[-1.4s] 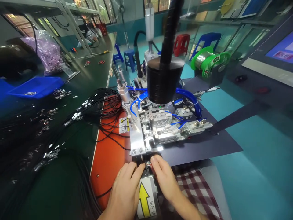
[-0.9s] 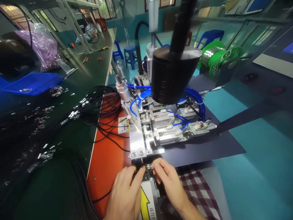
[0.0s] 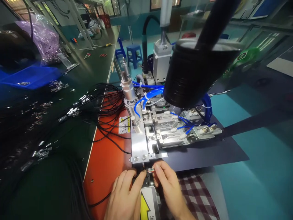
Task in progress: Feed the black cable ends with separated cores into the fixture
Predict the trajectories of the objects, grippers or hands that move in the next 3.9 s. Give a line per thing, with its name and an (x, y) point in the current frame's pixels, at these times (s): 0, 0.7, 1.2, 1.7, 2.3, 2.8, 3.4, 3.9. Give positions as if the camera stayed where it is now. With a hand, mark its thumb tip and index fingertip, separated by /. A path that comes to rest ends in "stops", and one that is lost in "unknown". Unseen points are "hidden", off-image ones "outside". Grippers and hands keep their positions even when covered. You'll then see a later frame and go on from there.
black cable with separated cores: (102, 200) (101, 201) (95, 211) (113, 196) (91, 186) (95, 183) (96, 182) (94, 184)
left hand: (133, 188)/(144, 173) (132, 189)/(144, 173) (133, 188)/(145, 173) (111, 211)/(114, 187) (119, 195)/(124, 174) (134, 188)/(144, 176) (136, 187)/(147, 174) (116, 189)/(125, 173)
right hand: (156, 163)/(154, 175) (153, 165)/(153, 173) (152, 168)/(153, 176) (151, 171)/(152, 179) (151, 170)/(151, 178) (155, 165)/(152, 177) (151, 168)/(153, 177) (151, 168)/(153, 178)

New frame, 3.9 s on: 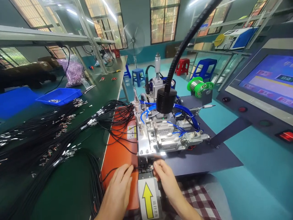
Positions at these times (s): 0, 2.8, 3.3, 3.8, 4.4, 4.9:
black cable with separated cores: (114, 169) (121, 152) stops
black cable with separated cores: hidden (105, 203) (128, 179) (156, 198) (162, 182) (157, 177)
left hand: (128, 178)/(134, 167) (98, 204)/(102, 214) (109, 183)/(116, 173) (162, 202)/(163, 177) (166, 187)/(164, 200) (156, 178)/(158, 189)

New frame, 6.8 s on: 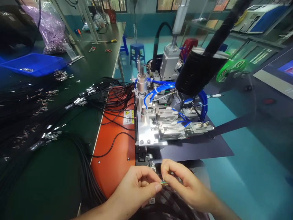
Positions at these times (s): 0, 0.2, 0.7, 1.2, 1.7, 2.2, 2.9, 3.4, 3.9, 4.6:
black cable with separated cores: (162, 183) (161, 182) (161, 188) (157, 175) (151, 164) (149, 166) (152, 165) (153, 169) (157, 175) (160, 182)
left hand: (165, 185)/(160, 187) (161, 184)/(160, 185) (160, 191)/(161, 193) (158, 174)/(155, 180) (150, 161)/(148, 169) (148, 159)/(148, 167) (151, 163)/(150, 170) (154, 166)/(151, 173) (157, 176)/(157, 178) (160, 182)/(156, 185)
right hand: (165, 173)/(168, 183) (164, 175)/(168, 185) (166, 182)/(168, 190) (163, 165)/(163, 172) (155, 165)/(154, 168) (155, 173)/(150, 171) (157, 168)/(156, 169) (157, 171)/(158, 176) (160, 169)/(160, 173) (161, 174)/(165, 183)

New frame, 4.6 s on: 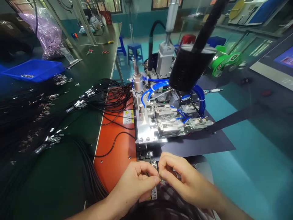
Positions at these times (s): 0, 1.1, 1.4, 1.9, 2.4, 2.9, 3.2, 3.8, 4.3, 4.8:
black cable with separated cores: (160, 178) (156, 170) (155, 169) (154, 167) (154, 167) (154, 167) (154, 168) (155, 167) (161, 172) (151, 163)
left hand: (160, 177)/(157, 180) (158, 168)/(153, 175) (158, 166)/(152, 174) (156, 164)/(152, 173) (154, 163)/(152, 172) (154, 164)/(152, 173) (153, 165)/(152, 173) (155, 165)/(152, 175) (162, 171)/(159, 177) (146, 164)/(148, 167)
right hand: (161, 170)/(165, 178) (157, 168)/(160, 174) (156, 169)/(158, 172) (154, 168)/(157, 172) (154, 168)/(157, 173) (154, 169)/(157, 174) (155, 168)/(158, 174) (159, 171)/(157, 177) (161, 170)/(165, 181) (159, 158)/(163, 167)

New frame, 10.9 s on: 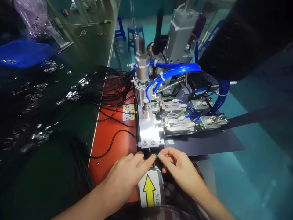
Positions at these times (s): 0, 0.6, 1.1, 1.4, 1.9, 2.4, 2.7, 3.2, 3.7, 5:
right hand: (159, 154)/(160, 160) (159, 152)/(160, 158) (154, 151)/(156, 158) (159, 150)/(159, 157) (156, 153)/(156, 157) (158, 152)/(159, 160) (156, 150)/(158, 159) (155, 161)/(156, 167) (156, 155)/(159, 160) (157, 150)/(158, 159)

